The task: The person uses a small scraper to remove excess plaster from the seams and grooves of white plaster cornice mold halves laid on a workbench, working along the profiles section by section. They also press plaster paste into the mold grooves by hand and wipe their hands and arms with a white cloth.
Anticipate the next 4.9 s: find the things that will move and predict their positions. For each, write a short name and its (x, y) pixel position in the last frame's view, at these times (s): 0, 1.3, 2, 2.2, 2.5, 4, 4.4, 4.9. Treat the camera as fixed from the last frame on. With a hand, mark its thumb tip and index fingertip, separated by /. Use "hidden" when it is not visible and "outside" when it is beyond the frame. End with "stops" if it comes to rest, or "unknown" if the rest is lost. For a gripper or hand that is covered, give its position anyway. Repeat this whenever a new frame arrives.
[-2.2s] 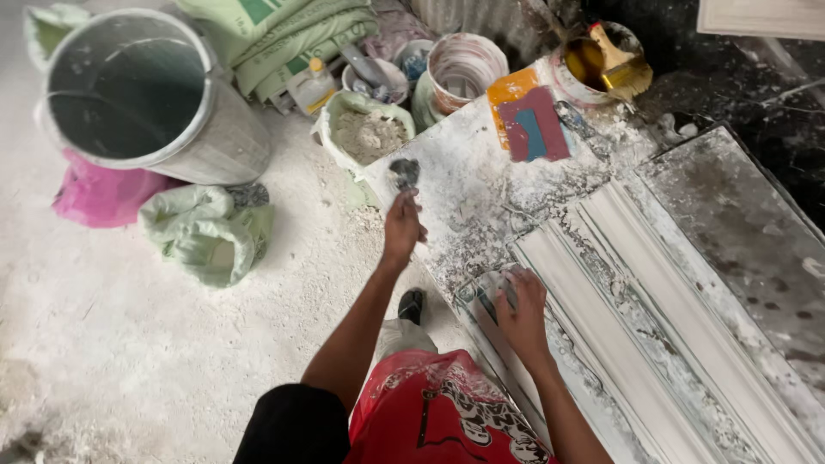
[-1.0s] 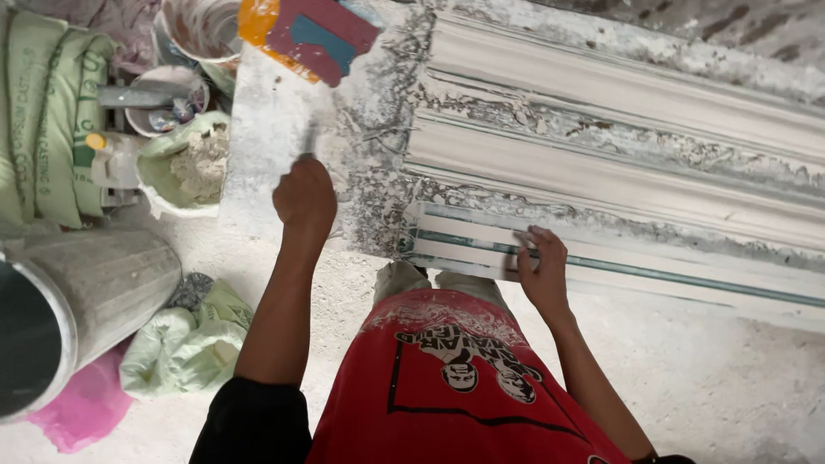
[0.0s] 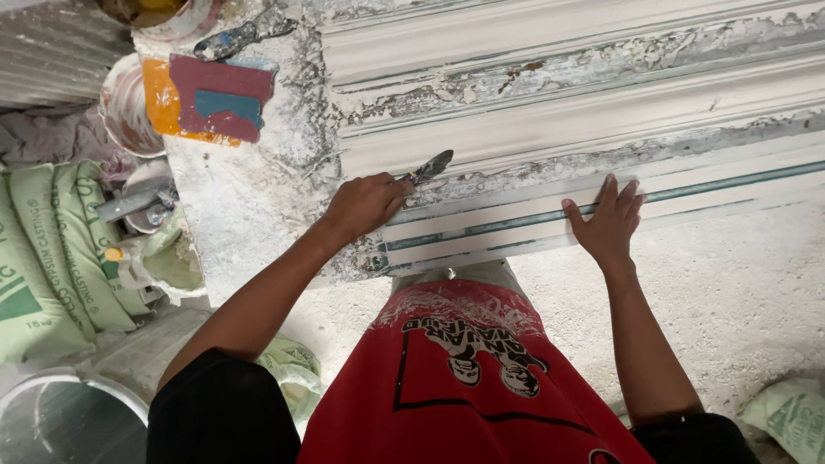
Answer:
small dark metal scraper: (425, 171) (602, 129) (726, 106) (767, 100) outside outside outside outside
left hand: (400, 198)/(408, 190) (582, 151)/(572, 152) (701, 129)/(695, 123) (741, 123)/(738, 117) outside outside outside outside
right hand: (561, 201)/(611, 170) (581, 206)/(609, 176) (726, 171)/(768, 151) (729, 172)/(770, 151) (759, 189)/(779, 164) outside outside outside

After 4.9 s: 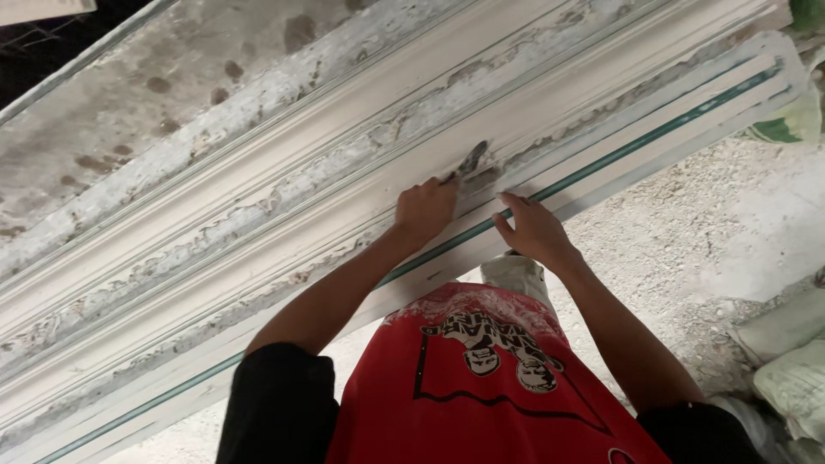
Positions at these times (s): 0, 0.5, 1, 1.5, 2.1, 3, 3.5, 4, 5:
small dark metal scraper: (465, 166) (511, 139) (586, 100) (630, 75) (736, 30) (517, 269) (531, 234) (523, 237) (596, 237)
left hand: (448, 197)/(452, 188) (496, 167)/(497, 162) (570, 133)/(567, 129) (616, 108)/(615, 102) (722, 69)/(724, 41) (535, 265)/(518, 265) (546, 240)/(533, 231) (540, 235)/(530, 232) (629, 253)/(592, 247)
right hand: (497, 217)/(504, 195) (612, 140)/(621, 114) (644, 120)/(673, 86) (684, 95)/(693, 72) (785, 19)/outside (583, 169)/(573, 165) (626, 170)/(615, 162) (643, 175)/(633, 164) (632, 151)/(624, 150)

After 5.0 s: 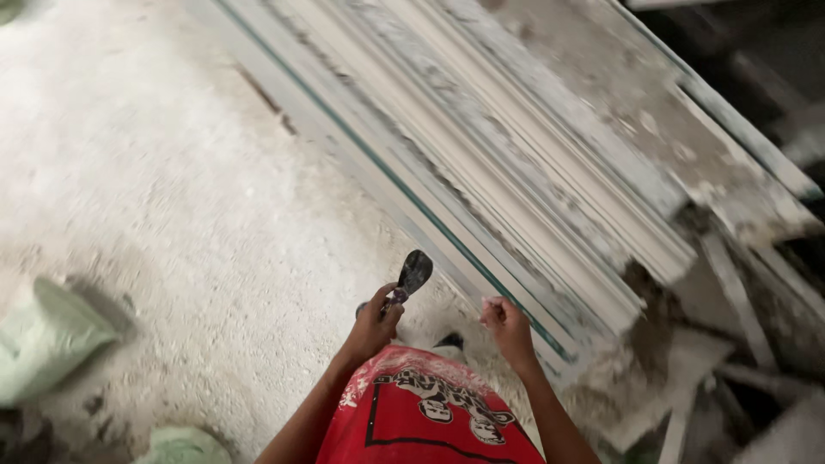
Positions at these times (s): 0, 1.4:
small dark metal scraper: (407, 281) (74, 77)
left hand: (401, 307)/(399, 284) (80, 89)/(85, 91)
right hand: (485, 306)/(485, 306) (147, 40)/(157, 50)

